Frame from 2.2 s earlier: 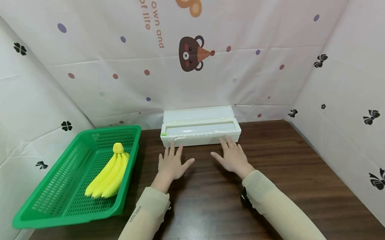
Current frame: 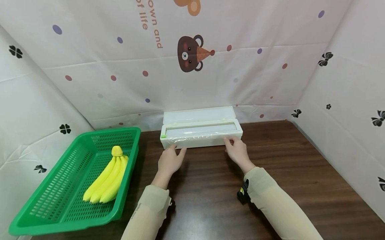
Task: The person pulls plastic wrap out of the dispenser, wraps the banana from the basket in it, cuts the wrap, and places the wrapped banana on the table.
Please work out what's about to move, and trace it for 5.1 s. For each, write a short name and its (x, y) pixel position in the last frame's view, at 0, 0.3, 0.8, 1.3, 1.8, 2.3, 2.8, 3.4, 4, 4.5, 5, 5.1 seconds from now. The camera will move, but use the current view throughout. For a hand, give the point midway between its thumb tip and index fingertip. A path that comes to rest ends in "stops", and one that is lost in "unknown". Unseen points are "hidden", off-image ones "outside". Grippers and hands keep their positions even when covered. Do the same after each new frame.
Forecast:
left hand: (181, 147) (180, 146) (178, 144) (173, 144) (170, 144) (169, 142) (168, 140) (167, 139) (166, 136) (166, 134) stops
right hand: (227, 139) (229, 139) (231, 137) (231, 137) (231, 136) (232, 137) (233, 134) (233, 132) (234, 131) (234, 129) stops

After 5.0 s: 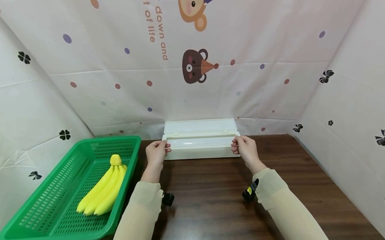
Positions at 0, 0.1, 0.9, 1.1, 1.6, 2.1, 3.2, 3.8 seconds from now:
left hand: (166, 142) (166, 141) (165, 138) (165, 138) (164, 137) (164, 135) (162, 132) (161, 132)
right hand: (237, 140) (237, 139) (237, 136) (237, 136) (238, 135) (239, 133) (241, 130) (242, 130)

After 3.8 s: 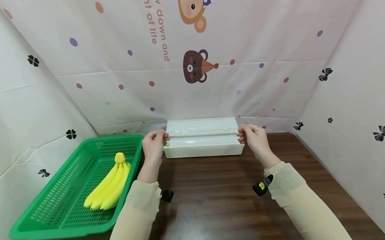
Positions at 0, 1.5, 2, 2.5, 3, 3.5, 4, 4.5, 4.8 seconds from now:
left hand: (163, 131) (161, 135) (160, 137) (158, 138) (156, 140) (153, 139) (152, 140) (152, 144) (151, 145)
right hand: (242, 128) (246, 132) (246, 133) (248, 135) (248, 138) (248, 142) (248, 145) (250, 148) (251, 147)

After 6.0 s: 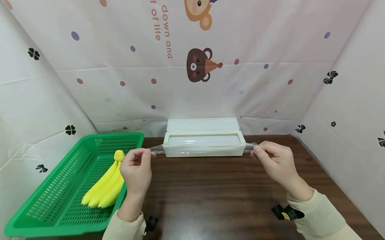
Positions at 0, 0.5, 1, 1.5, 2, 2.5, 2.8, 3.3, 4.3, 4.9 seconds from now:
clear plastic wrap: (204, 147) (203, 151) (204, 153) (205, 156) (204, 159) (204, 163) (204, 166) (205, 169) (204, 176) (205, 181)
left hand: (148, 150) (146, 156) (146, 162) (147, 166) (146, 170) (146, 176) (146, 180) (146, 188) (148, 206) (154, 218)
right hand: (258, 153) (259, 159) (262, 161) (263, 164) (264, 171) (265, 179) (265, 184) (266, 191) (269, 206) (265, 216)

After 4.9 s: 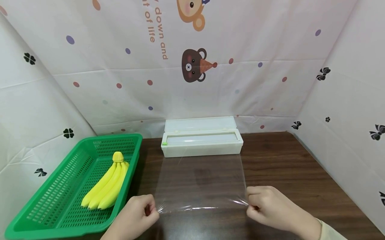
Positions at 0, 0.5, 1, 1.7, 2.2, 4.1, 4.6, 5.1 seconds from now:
clear plastic wrap: (202, 179) (202, 183) stops
left hand: (153, 217) (158, 223) (160, 228) (162, 235) (160, 239) unknown
right hand: (261, 211) (257, 218) (254, 221) (253, 224) (256, 228) (251, 221) stops

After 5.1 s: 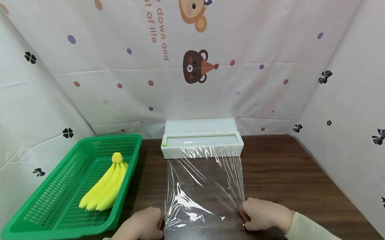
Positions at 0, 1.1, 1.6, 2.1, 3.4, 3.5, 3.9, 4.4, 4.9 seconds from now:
left hand: (155, 237) (166, 199) (165, 191) (162, 180) (149, 163) (148, 162) (142, 159) (135, 153) (129, 152)

